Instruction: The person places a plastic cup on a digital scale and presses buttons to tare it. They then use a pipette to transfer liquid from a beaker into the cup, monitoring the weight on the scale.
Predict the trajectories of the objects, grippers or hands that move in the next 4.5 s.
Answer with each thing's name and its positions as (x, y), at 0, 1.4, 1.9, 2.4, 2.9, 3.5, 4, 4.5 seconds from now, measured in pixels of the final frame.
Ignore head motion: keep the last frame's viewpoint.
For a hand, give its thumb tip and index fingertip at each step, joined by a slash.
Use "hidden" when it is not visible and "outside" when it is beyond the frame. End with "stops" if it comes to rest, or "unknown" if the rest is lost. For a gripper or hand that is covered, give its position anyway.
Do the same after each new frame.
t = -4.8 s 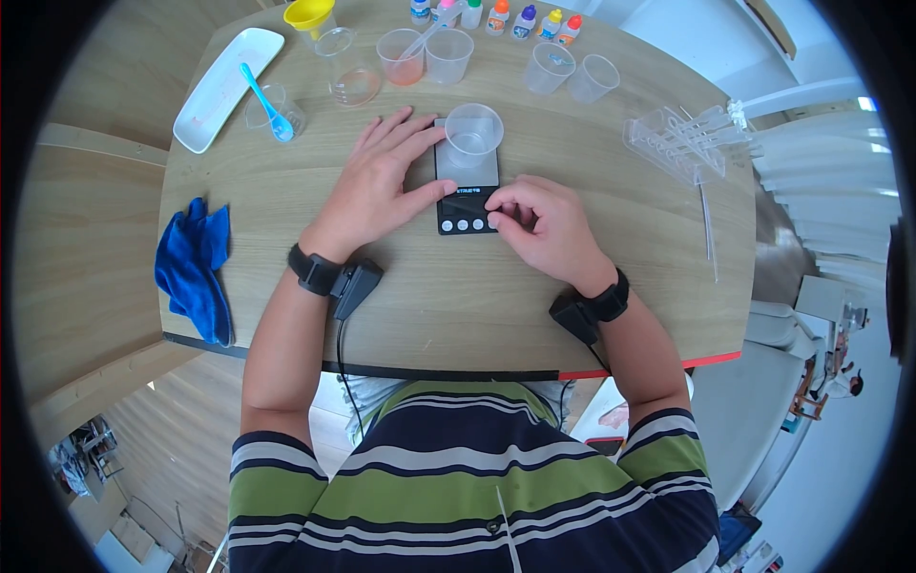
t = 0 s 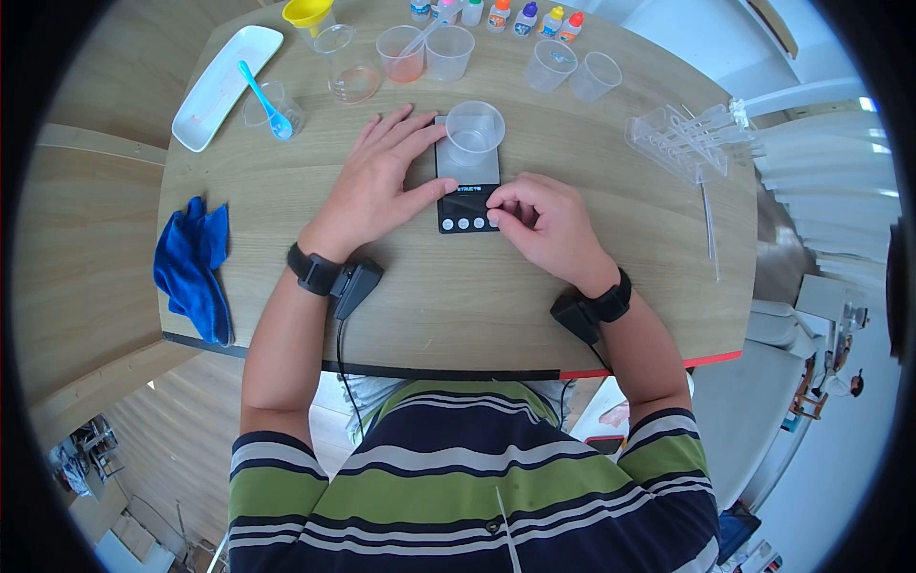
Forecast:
right hand: (493, 216)/(497, 207) (487, 221)/(499, 205) (487, 235)/(485, 225) (486, 237)/(485, 227) (485, 229)/(484, 224) (486, 231)/(483, 223) (490, 225)/(481, 211) (491, 220)/(482, 211)

